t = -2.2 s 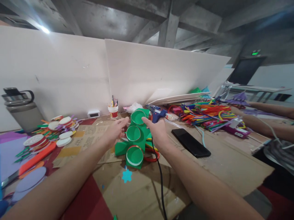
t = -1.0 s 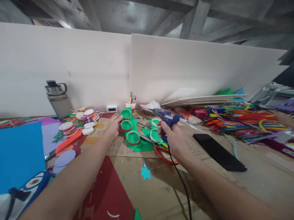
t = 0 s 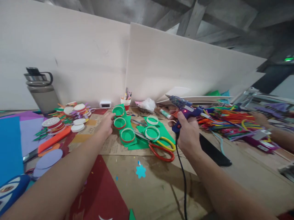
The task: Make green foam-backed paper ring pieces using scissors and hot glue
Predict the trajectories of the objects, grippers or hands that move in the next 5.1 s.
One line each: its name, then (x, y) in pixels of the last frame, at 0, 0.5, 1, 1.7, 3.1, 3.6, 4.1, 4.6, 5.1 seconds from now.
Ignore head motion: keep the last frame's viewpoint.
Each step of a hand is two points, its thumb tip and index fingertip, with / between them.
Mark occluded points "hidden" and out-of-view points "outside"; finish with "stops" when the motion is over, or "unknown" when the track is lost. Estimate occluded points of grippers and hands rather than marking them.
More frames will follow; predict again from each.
blue hot glue gun: (185, 110) (169, 116) (163, 118) (152, 122) (139, 117) (138, 117) (143, 117) (128, 155) (128, 160)
green foam-backed paper ring: (119, 111) (118, 111) (118, 111) (119, 111) (122, 113) (124, 114) (117, 112) (108, 107) (108, 108)
green foam-backed paper ring: (120, 123) (119, 122) (119, 122) (120, 123) (123, 125) (123, 127) (118, 122) (111, 116) (113, 117)
green foam-backed paper ring: (128, 136) (127, 136) (127, 135) (127, 136) (129, 140) (128, 142) (126, 135) (121, 126) (123, 125)
right hand: (178, 110)/(177, 112) (163, 117)/(160, 120) (156, 122)/(156, 125) (148, 128)/(149, 129) (136, 121)/(137, 118) (135, 122)/(135, 118) (138, 121)/(138, 119) (135, 161)/(128, 152) (163, 144)/(162, 143)

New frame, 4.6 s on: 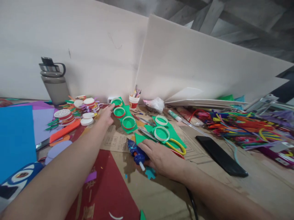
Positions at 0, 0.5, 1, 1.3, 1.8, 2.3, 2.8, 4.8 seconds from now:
red and yellow handled scissors: (163, 143) (163, 143) (168, 150) (177, 151) (182, 115) (186, 116) (204, 114) (157, 126)
green foam-backed paper ring: (117, 103) (117, 104) (114, 103) (113, 102) (113, 95) (125, 95) (134, 96) (113, 110)
green foam-backed paper ring: (119, 112) (121, 113) (119, 111) (118, 109) (127, 94) (144, 93) (156, 97) (129, 111)
green foam-backed paper ring: (129, 123) (131, 122) (131, 119) (131, 115) (143, 92) (160, 90) (173, 94) (142, 111)
left hand: (116, 103)/(116, 103) (118, 105)/(119, 104) (116, 104)/(116, 102) (114, 102)/(114, 102) (117, 96)/(115, 94) (131, 96)/(129, 95) (141, 100)/(141, 99) (120, 113)/(119, 112)
right hand: (143, 160)/(137, 149) (173, 146)/(172, 144) (169, 152)/(163, 142) (179, 151)/(164, 144) (159, 117)/(160, 114) (156, 118)/(158, 119) (162, 114)/(163, 120) (139, 113)/(138, 122)

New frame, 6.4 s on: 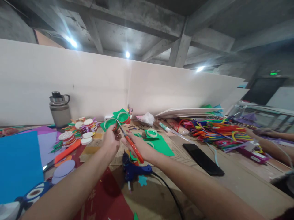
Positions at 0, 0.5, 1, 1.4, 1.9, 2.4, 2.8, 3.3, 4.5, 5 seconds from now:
red and yellow handled scissors: (128, 139) (128, 138) (128, 137) (130, 137) (131, 139) (146, 137) (147, 139) (146, 140) (155, 129) (147, 139)
green foam-backed paper ring: (110, 123) (111, 124) (113, 124) (112, 125) (115, 128) (121, 137) (125, 143) stops
green foam-backed paper ring: (123, 117) (124, 116) (125, 118) (125, 120) (124, 136) (124, 136) (124, 136) (126, 136) (140, 124) (134, 123)
left hand: (115, 125)/(115, 126) (118, 125)/(117, 127) (118, 126)/(118, 127) (117, 128)/(116, 127) (116, 131)/(114, 131) unknown
right hand: (120, 142)/(124, 141) (120, 138)/(123, 139) (118, 138)/(120, 136) (119, 134)/(122, 137) (122, 136)/(127, 141) (140, 132)/(142, 138) (142, 135)/(145, 139) (139, 139)/(143, 141) (147, 132)/(151, 122) (140, 140)/(140, 137)

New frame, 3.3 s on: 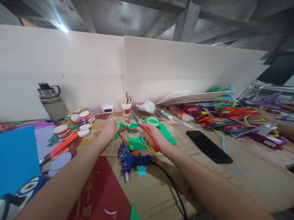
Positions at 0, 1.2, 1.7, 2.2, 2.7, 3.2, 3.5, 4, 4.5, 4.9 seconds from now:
red and yellow handled scissors: (143, 130) (152, 117) (143, 129) (143, 129) (143, 128) (143, 128) (143, 128) (143, 130) (142, 131) (141, 134)
green foam-backed paper ring: (121, 127) (130, 111) (121, 110) (122, 111) (121, 112) (124, 115) (125, 115) (122, 116) (122, 119) (118, 124)
left hand: (119, 125)/(117, 128) (130, 110)/(130, 109) (125, 108)/(123, 107) (126, 109)/(123, 109) (125, 109)/(125, 108) (129, 113)/(127, 111) (129, 113)/(127, 112) (128, 113)/(126, 112) (128, 117)/(129, 114) (126, 120)/(125, 119)
right hand: (135, 129)/(140, 131) (143, 121)/(148, 110) (135, 131)/(136, 127) (136, 130)/(136, 128) (135, 130)/(137, 130) (136, 131)/(139, 131) (136, 130)/(139, 131) (136, 132)/(140, 134) (135, 134)/(140, 135) (134, 136)/(139, 139)

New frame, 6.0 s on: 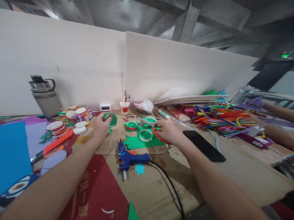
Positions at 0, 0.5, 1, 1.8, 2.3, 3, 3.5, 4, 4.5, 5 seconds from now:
blue hot glue gun: (128, 158) (128, 158) (128, 158) (128, 158) (128, 158) (127, 159) (126, 150) (137, 123) (140, 122) (141, 121)
red and yellow handled scissors: (157, 130) (160, 134) (162, 139) (164, 137) stops
green foam-backed paper ring: (111, 120) (114, 123) (113, 123) (101, 118) (102, 114) (106, 118) (106, 116) (119, 121) (122, 121) (124, 119)
left hand: (112, 116)/(112, 115) (116, 121)/(117, 120) (115, 121)/(115, 119) (101, 113)/(100, 113) (102, 111)/(101, 110) (107, 115)/(107, 113) (105, 111)/(103, 111) (118, 117)/(118, 116) (119, 116)/(123, 115) (119, 115)/(122, 115)

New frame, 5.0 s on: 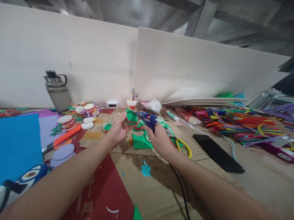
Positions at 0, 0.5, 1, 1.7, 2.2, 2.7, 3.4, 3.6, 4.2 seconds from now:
blue hot glue gun: (149, 120) (148, 120) (148, 120) (148, 121) (148, 121) (145, 125) (147, 122) (146, 122) (145, 125)
left hand: (126, 112)/(130, 112) (129, 114)/(133, 114) (128, 114)/(132, 115) (128, 115)/(133, 114) (128, 114)/(133, 115) (127, 114)/(134, 115) (128, 115)/(134, 115) (130, 116)/(134, 114) (132, 116)/(134, 117)
right hand: (145, 125)/(144, 120) (144, 125)/(142, 121) (145, 126)/(144, 121) (145, 126)/(143, 122) (144, 126)/(144, 121) (141, 130)/(140, 126) (145, 127)/(144, 120) (144, 128)/(143, 121) (143, 129)/(141, 124)

